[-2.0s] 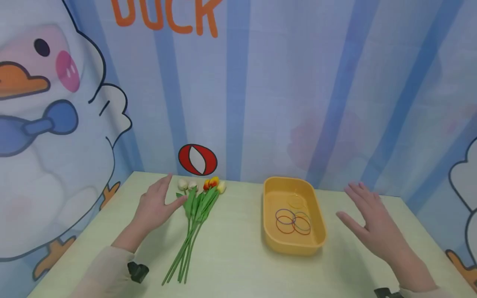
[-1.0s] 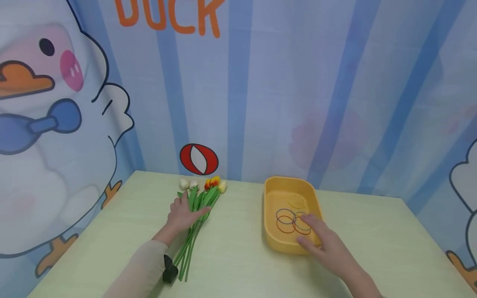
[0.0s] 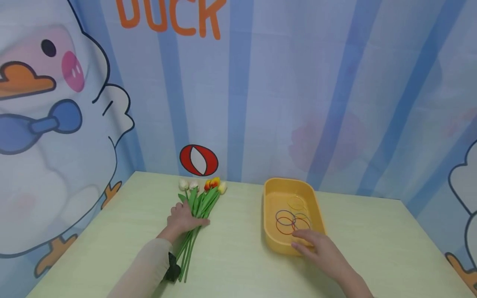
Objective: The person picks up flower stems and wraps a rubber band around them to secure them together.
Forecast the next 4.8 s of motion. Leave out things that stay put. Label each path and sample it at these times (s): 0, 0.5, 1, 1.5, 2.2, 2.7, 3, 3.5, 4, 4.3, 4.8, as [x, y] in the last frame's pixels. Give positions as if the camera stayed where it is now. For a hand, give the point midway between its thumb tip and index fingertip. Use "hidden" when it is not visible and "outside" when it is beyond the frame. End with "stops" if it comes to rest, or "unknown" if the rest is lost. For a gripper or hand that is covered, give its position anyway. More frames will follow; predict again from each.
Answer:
bunch of artificial tulips: [197, 217] [196, 217] [195, 216] [193, 214] [193, 211] [195, 204] [198, 197] [206, 181] [227, 189] [236, 196] [241, 203]
left hand: [200, 205] [200, 207] [202, 209] [199, 207] [198, 201] [199, 191] [202, 183] [210, 167] [229, 174] [236, 179] [238, 185]
right hand: [286, 232] [286, 234] [286, 234] [286, 234] [287, 237] [286, 237] [286, 232] [279, 212] [255, 209] [249, 212] [244, 219]

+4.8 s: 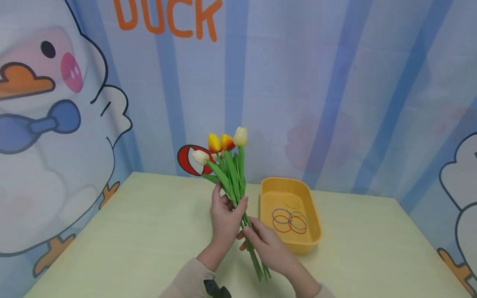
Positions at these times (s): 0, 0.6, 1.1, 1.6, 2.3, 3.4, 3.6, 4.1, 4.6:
bunch of artificial tulips: [237, 200] [236, 205] [238, 205] [244, 202] [238, 206] [231, 207] [229, 207] [227, 211] [222, 211]
left hand: [235, 184] [236, 189] [236, 190] [234, 192] [243, 200] [240, 200] [239, 202] [237, 207] [232, 207]
right hand: [241, 217] [244, 226] [246, 222] [252, 221] [249, 226] [242, 232] [238, 233] [233, 241] [252, 219]

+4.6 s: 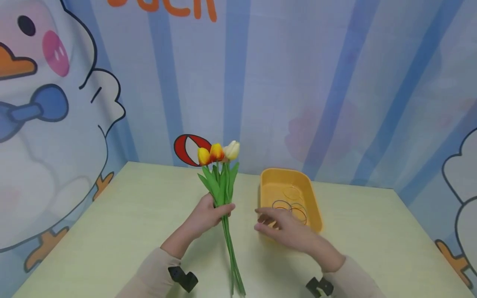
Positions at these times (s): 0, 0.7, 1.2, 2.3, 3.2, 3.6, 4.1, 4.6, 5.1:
right hand: [253, 213] [273, 174] [273, 191] [271, 208] [273, 211] [275, 206] [276, 199] [278, 193] [280, 190]

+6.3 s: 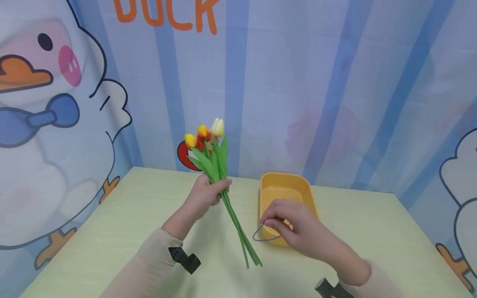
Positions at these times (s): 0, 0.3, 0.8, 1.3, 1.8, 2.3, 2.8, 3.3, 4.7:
bunch of artificial tulips: [219, 181] [218, 181] [222, 181] [229, 190] [236, 201] [242, 208] [243, 211] [246, 215] [218, 204]
blue rubber band: [267, 233] [256, 256] [249, 266] [251, 265] [248, 257] [251, 244] [254, 238] [259, 229] [254, 227]
left hand: [230, 180] [229, 179] [232, 180] [239, 189] [245, 199] [251, 207] [253, 210] [255, 215] [233, 204]
right hand: [261, 219] [252, 239] [246, 252] [246, 244] [251, 230] [250, 218] [255, 208] [261, 197] [290, 221]

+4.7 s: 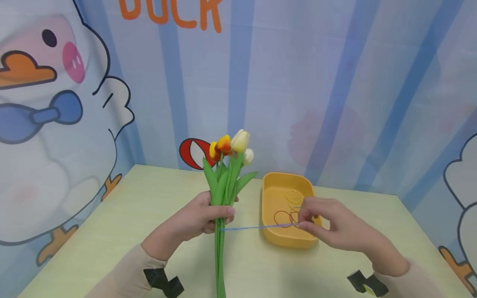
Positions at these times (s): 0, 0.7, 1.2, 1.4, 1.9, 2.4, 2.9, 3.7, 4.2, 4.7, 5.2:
bunch of artificial tulips: [221, 204] [223, 179] [218, 184] [218, 187] [226, 204] [218, 199] [223, 193] [226, 197] [233, 209] [221, 202] [211, 200]
blue rubber band: [257, 227] [241, 210] [228, 219] [231, 218] [249, 222] [243, 223] [233, 216] [236, 222] [244, 233] [238, 232] [232, 227]
left hand: [236, 204] [234, 171] [228, 177] [229, 180] [235, 199] [232, 197] [235, 184] [238, 192] [242, 205] [235, 197] [222, 186]
right hand: [293, 222] [241, 224] [223, 229] [232, 233] [270, 216] [267, 214] [233, 232] [233, 229] [260, 226] [267, 231] [262, 249]

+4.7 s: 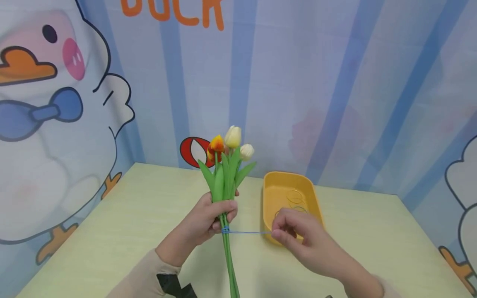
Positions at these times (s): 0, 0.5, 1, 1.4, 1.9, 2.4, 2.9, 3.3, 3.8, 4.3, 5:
bunch of artificial tulips: [223, 201] [212, 199] [208, 202] [205, 200] [204, 200] [205, 199] [212, 199] [211, 197] [225, 201] [241, 208] [246, 213]
blue rubber band: [240, 232] [234, 227] [233, 221] [231, 217] [230, 215] [231, 215] [236, 217] [237, 217] [246, 229] [254, 243] [250, 247]
left hand: [236, 196] [223, 185] [215, 187] [208, 183] [203, 178] [204, 176] [214, 181] [218, 183] [233, 193] [249, 203] [255, 210]
right hand: [269, 231] [264, 249] [256, 247] [263, 252] [273, 252] [274, 253] [270, 254] [278, 250] [272, 245] [259, 239] [250, 240]

